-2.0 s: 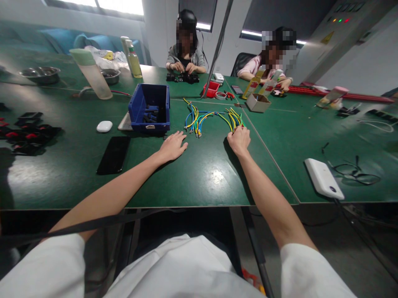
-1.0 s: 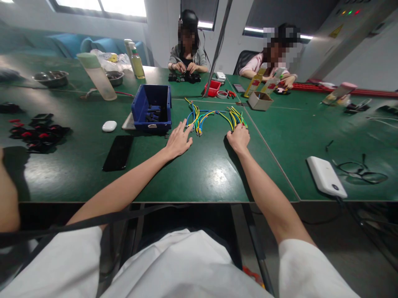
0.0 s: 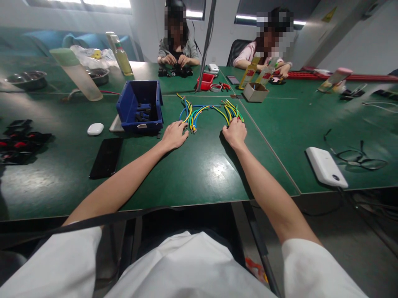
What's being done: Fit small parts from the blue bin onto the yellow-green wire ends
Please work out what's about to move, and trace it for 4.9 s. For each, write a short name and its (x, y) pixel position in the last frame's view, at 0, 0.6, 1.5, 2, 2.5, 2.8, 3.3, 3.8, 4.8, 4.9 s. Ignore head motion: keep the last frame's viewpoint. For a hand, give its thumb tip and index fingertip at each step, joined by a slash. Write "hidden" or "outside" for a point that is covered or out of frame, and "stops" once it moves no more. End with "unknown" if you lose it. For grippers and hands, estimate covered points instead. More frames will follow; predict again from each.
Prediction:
yellow-green wire with ring terminals: (189, 112) (189, 112) (193, 113) (192, 111) (198, 112) (207, 116) stops
left hand: (188, 132)/(188, 126) (180, 127)/(184, 126) (180, 122)/(183, 124) (180, 122)/(183, 123) (184, 126)/(187, 126) (188, 132)/(191, 131) (189, 134)/(189, 132) (167, 119)/(162, 103) (164, 122)/(154, 125) (164, 122)/(154, 125)
right hand: (226, 127)/(231, 123) (226, 127)/(231, 123) (226, 126)/(231, 123) (218, 123)/(223, 118) (191, 118)/(190, 125) (199, 116)/(197, 123) stops

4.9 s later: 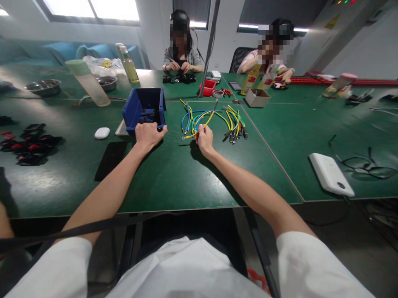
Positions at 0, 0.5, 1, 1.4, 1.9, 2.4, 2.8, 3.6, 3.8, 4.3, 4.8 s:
small dark sleeve: hidden hidden hidden hidden (152, 119) (172, 131) (178, 132) (178, 139) (179, 139) (178, 140) (179, 137)
left hand: (167, 127)/(157, 130) (169, 129)/(155, 130) (168, 129)/(156, 129) (167, 128)/(157, 125) (151, 122)/(155, 117) (175, 128)/(175, 124) (179, 135)/(181, 135) (185, 142)/(181, 141) (185, 144)/(182, 142) (179, 142)/(182, 141) (180, 139)/(182, 138)
right hand: (200, 122)/(198, 130) (200, 122)/(197, 130) (200, 123)/(198, 132) (199, 122)/(197, 131) (200, 123)/(197, 131) (193, 126)/(197, 130) (197, 124)/(198, 128) (195, 128)/(198, 128) stops

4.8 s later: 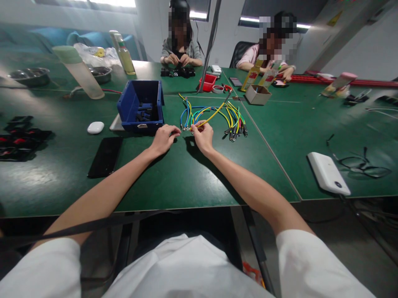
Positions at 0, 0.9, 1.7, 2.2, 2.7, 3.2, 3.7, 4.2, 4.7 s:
right hand: (192, 125)/(196, 126) (187, 127)/(191, 129) (186, 128)/(191, 129) stops

